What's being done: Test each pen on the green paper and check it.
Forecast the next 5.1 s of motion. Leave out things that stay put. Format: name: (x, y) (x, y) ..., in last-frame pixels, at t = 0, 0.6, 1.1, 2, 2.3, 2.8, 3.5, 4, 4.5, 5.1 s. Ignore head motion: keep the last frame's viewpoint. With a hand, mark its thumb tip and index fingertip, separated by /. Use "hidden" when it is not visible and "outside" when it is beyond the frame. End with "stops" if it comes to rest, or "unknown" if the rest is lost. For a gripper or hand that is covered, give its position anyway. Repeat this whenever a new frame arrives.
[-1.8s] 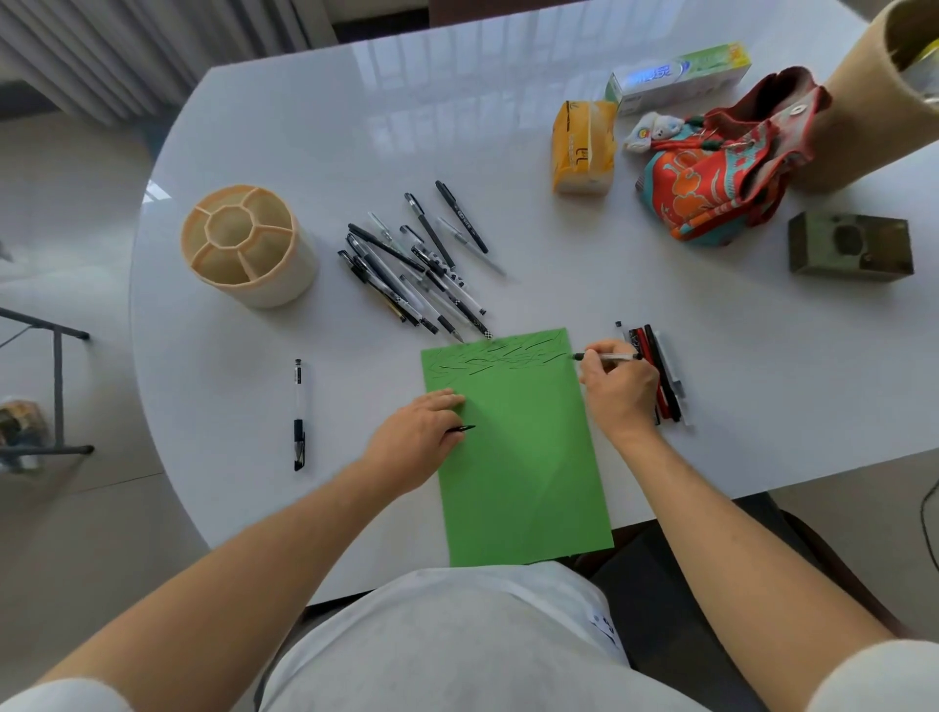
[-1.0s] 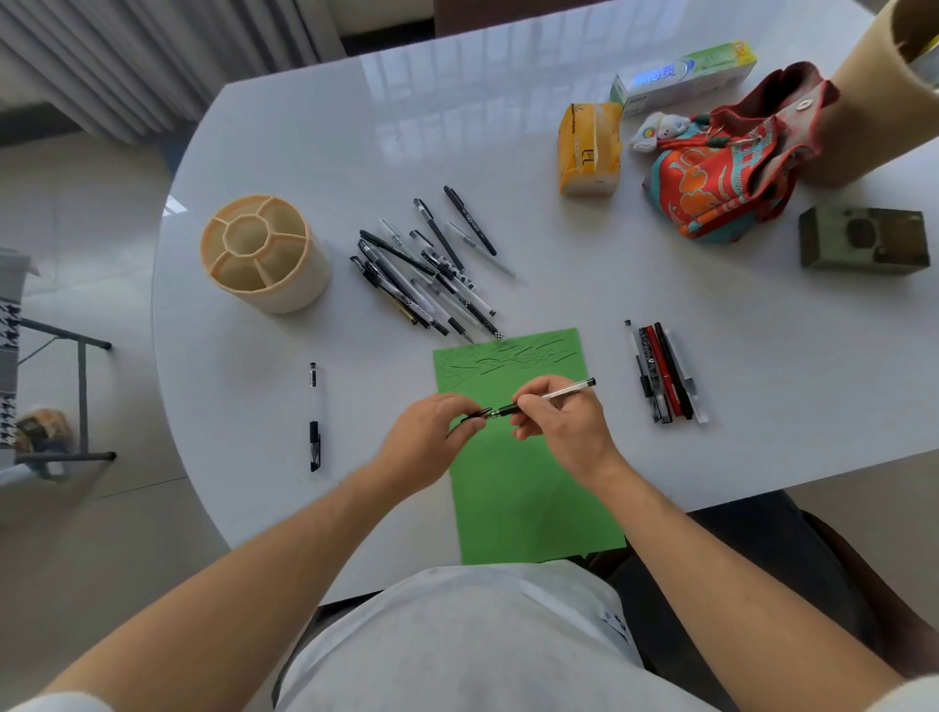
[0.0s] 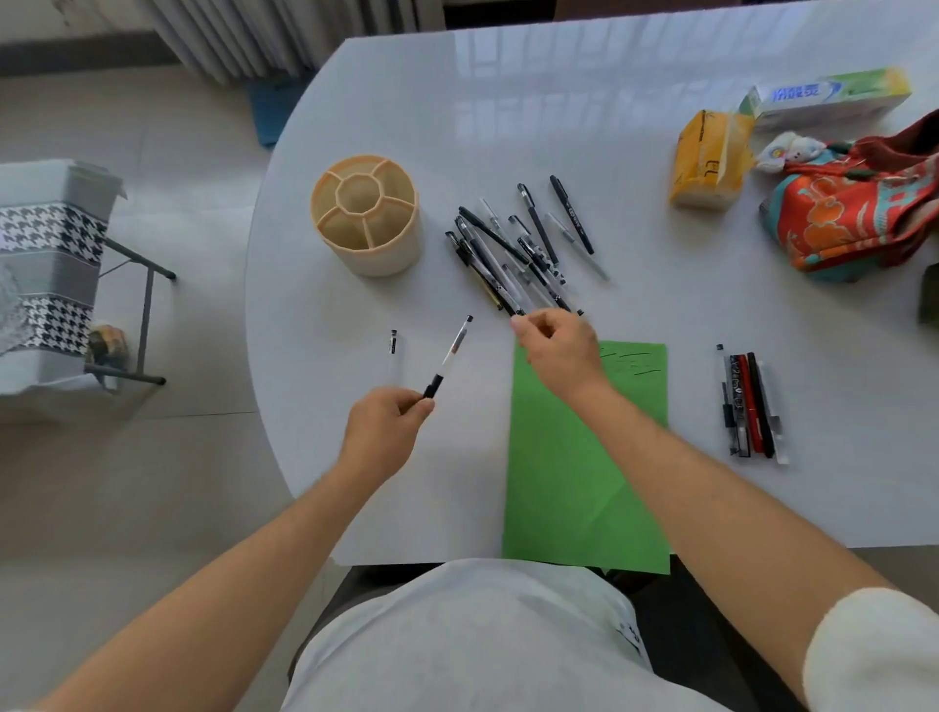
clear pen with black grip and cap: (449, 357) (364, 378) stops
capless clear pen with black grip: hidden (561, 330) (578, 367) (704, 397) (711, 392) (719, 399) stops
black pen with patterned end: (552, 291) (552, 291) (552, 291) (552, 291) (552, 291) (564, 302) (610, 424) (686, 370) (602, 385) (630, 407)
left hand: (427, 402)/(424, 419) (440, 416)/(432, 397) (513, 443)/(524, 410) (512, 441)/(528, 406) (512, 440)/(529, 404) (507, 445)/(526, 407) (561, 432)/(564, 445) (504, 415)/(496, 425) (524, 450)/(519, 450) (536, 437)/(529, 437)
right hand: (515, 321)/(517, 334) (567, 326)/(566, 322) (550, 368)/(545, 365) (681, 394)/(684, 390) (704, 409)/(717, 396) (581, 325)/(588, 326) (638, 424)/(637, 415) (651, 364)/(639, 375) (585, 380)/(585, 379) (606, 411)/(605, 407)

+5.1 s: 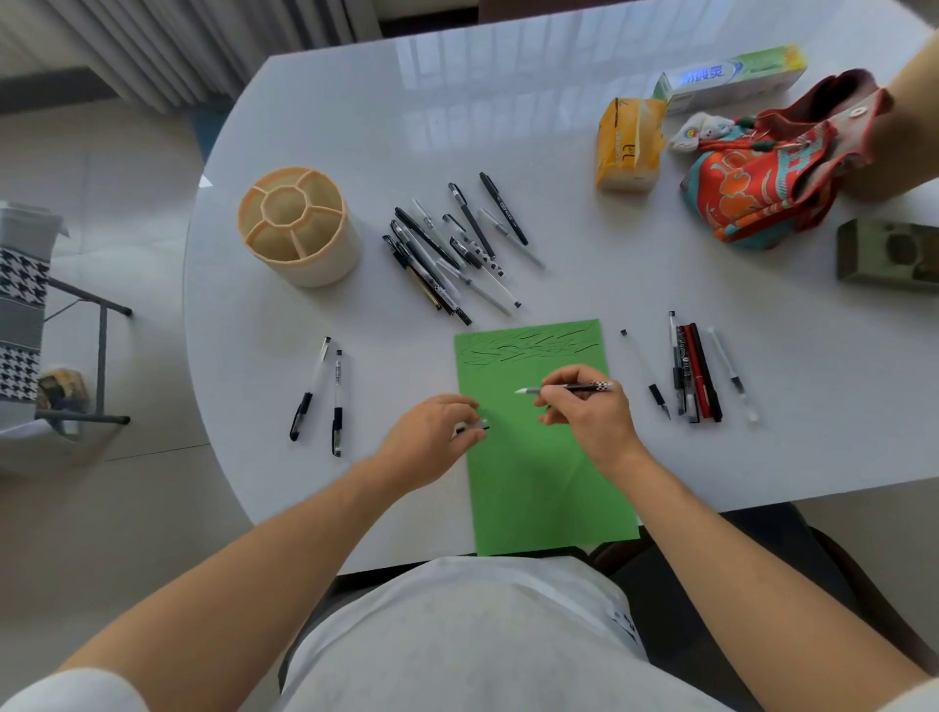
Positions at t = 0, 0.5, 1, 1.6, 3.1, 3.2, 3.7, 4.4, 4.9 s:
capless clear pen with black grip: (646, 374) (646, 374) (646, 374) (646, 374) (646, 374) (646, 374) (646, 374) (651, 368) (588, 360)
black pen with patterned end: (569, 388) (544, 415) (528, 406) (362, 396) (581, 383) (627, 386) (659, 375) stops
left hand: (483, 427)/(478, 429) (496, 428)/(488, 431) (493, 429)/(480, 436) (367, 435)/(355, 425) (520, 434)/(514, 416) (506, 444)/(505, 419) (475, 455)/(484, 434) (469, 452)/(481, 437) (470, 451)/(485, 428)
right hand: (548, 394)/(547, 390) (525, 413)/(519, 417) (504, 407)/(501, 417) (511, 327)/(508, 330) (557, 389)/(558, 394) (597, 385)/(599, 390) (646, 385)/(656, 389) (651, 380)/(665, 392) (566, 361)/(558, 358)

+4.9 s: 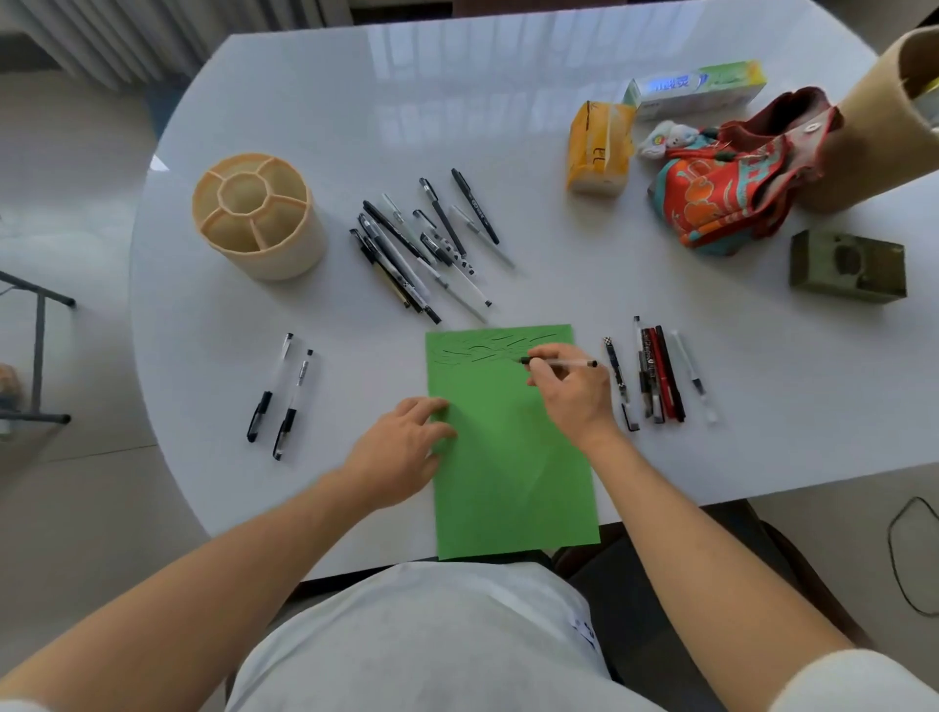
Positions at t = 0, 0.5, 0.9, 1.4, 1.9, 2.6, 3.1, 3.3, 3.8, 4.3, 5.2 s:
capless clear pen with black grip: (558, 361) (571, 358) (571, 364) (607, 375) (622, 372) (642, 368) stops
light grey pen with clear cap: (458, 298) (458, 298) (458, 298) (458, 298) (458, 298) (500, 370) (528, 413) (567, 377) (557, 362) (569, 375) (529, 390)
left hand: (437, 452)/(453, 428) (437, 449)/(454, 427) (439, 449)/(454, 429) (440, 448)/(454, 430) (439, 450)/(452, 433) (438, 400)/(433, 366) (479, 431)/(469, 448) (460, 397)/(444, 414) (449, 428)/(444, 432) (457, 416)/(454, 419) (478, 412)/(473, 421)
right hand: (535, 362)/(527, 358) (552, 358)/(550, 358) (555, 363)/(555, 363) (595, 383)/(610, 395) (551, 334)/(551, 338) (540, 373)/(541, 369) (506, 413)/(498, 426) (545, 372)/(534, 383) (539, 360)/(532, 359) (546, 378)/(545, 377) (507, 394)/(508, 396)

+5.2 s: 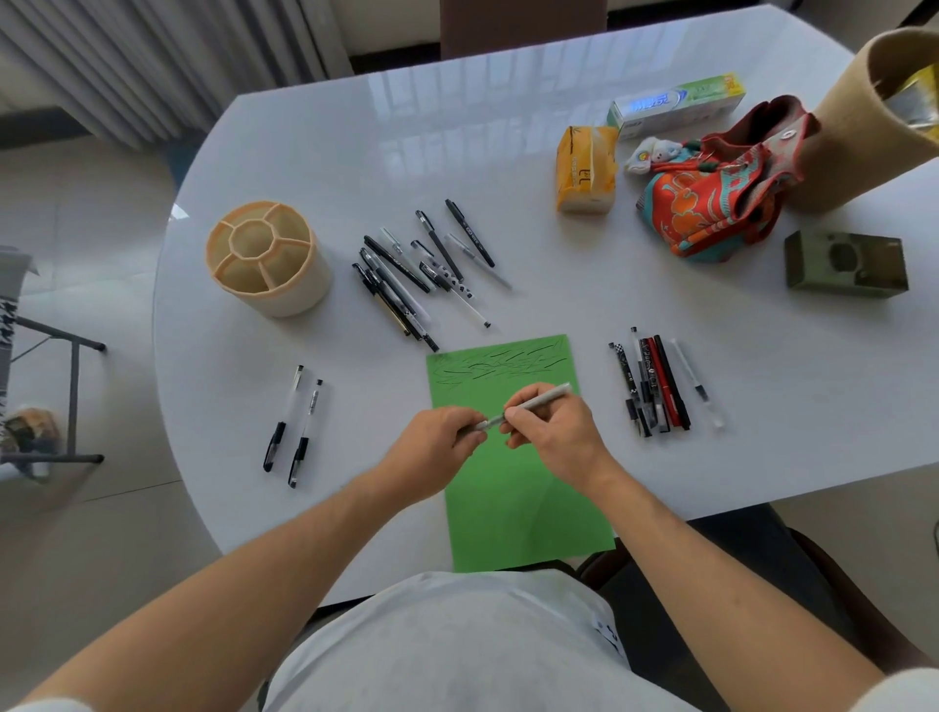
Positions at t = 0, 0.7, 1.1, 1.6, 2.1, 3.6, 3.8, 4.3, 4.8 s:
light grey pen with clear cap: (525, 407) (617, 380) (623, 385) stops
frosted white pen with black grip and cap: (456, 295) (456, 295) (456, 295) (481, 313) (532, 444) (520, 412) (513, 424) (510, 445) (632, 359)
left hand: (481, 431)/(477, 440) (452, 450)/(461, 420) (439, 465)/(456, 434) (439, 463)/(450, 431) (495, 461)/(501, 471) (475, 426)/(469, 430) (465, 441)/(467, 453) (470, 466)/(472, 492) (399, 416)/(398, 418)
right hand: (508, 412)/(509, 414) (615, 383)/(617, 377) (516, 331)/(522, 319) (514, 330)/(519, 327) (570, 425)/(572, 419) (509, 399)/(496, 421) (505, 409)/(491, 431) (503, 430)/(487, 450) (617, 350)/(607, 368)

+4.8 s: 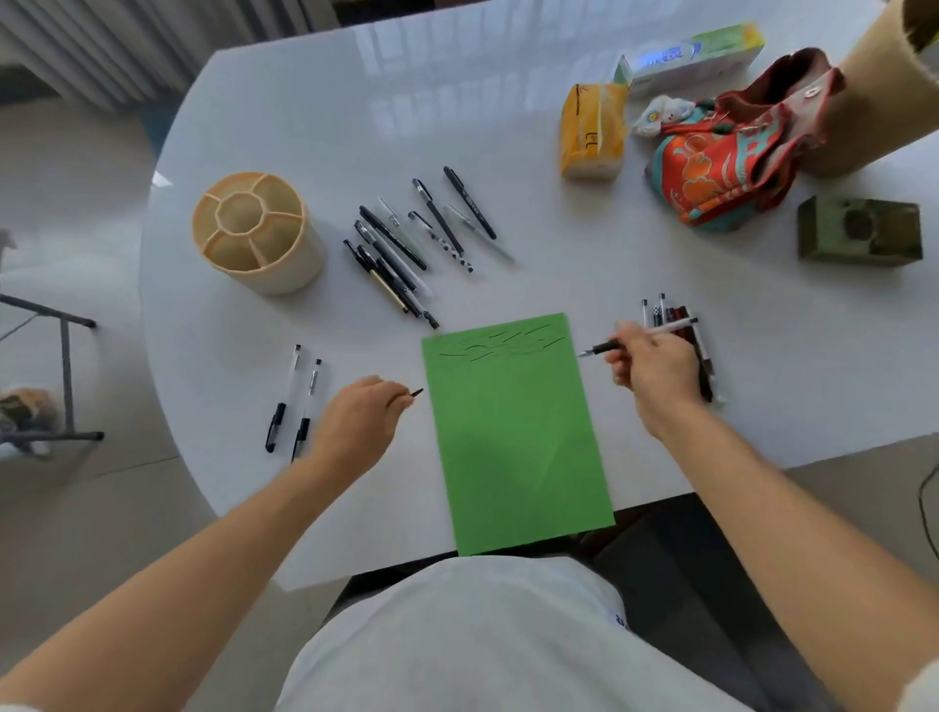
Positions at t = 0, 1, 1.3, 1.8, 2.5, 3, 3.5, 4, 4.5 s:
frosted white pen with black grip and cap: (640, 336) (589, 358) (531, 383) (491, 380) (419, 379) (328, 358) (294, 378) (296, 397) (296, 397)
white and black pen: (415, 301) (415, 301) (415, 301) (415, 301) (415, 301) (415, 296) (414, 291) (494, 398) (622, 345)
left hand: (402, 396)/(400, 397) (472, 404)/(471, 403) (467, 405)/(466, 402) (431, 410)/(432, 408) (375, 412)/(368, 427) (310, 410)/(318, 415) (310, 411)/(299, 402) (458, 410)/(460, 413) (446, 394)/(448, 393)
right hand: (623, 326)/(613, 344) (567, 362)/(563, 361) (512, 388)/(509, 388) (474, 384)/(471, 386) (399, 389)/(398, 399) (377, 337)/(386, 341) (446, 312)/(450, 314) (511, 396)/(505, 394) (598, 343)/(590, 347)

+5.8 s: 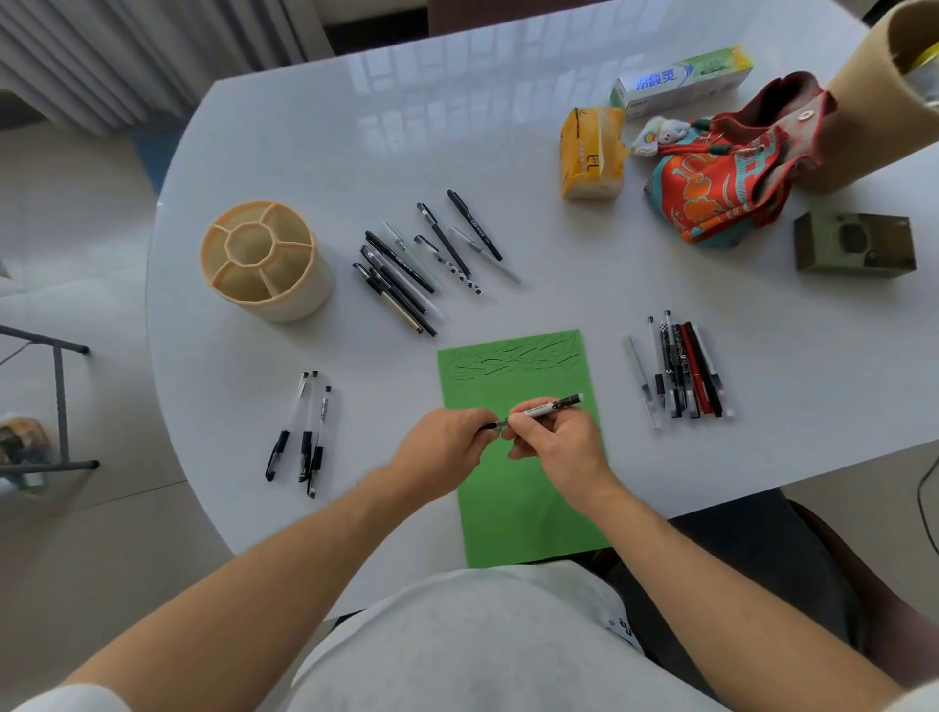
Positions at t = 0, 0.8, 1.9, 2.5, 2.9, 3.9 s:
white and black pen: (534, 413) (637, 374) (628, 382) stops
light grey pen with clear cap: (484, 254) (484, 254) (519, 423) (549, 391) (511, 375) (525, 407)
left hand: (492, 425)/(488, 433) (447, 446)/(454, 421) (474, 434)/(482, 428) (465, 417)/(457, 424) (460, 441)/(457, 437) (469, 433)/(465, 432)
right hand: (513, 418)/(511, 420) (631, 360)/(632, 345) (542, 430)/(545, 423) (534, 390)/(523, 399) (493, 380)/(484, 376) (509, 412)/(509, 414)

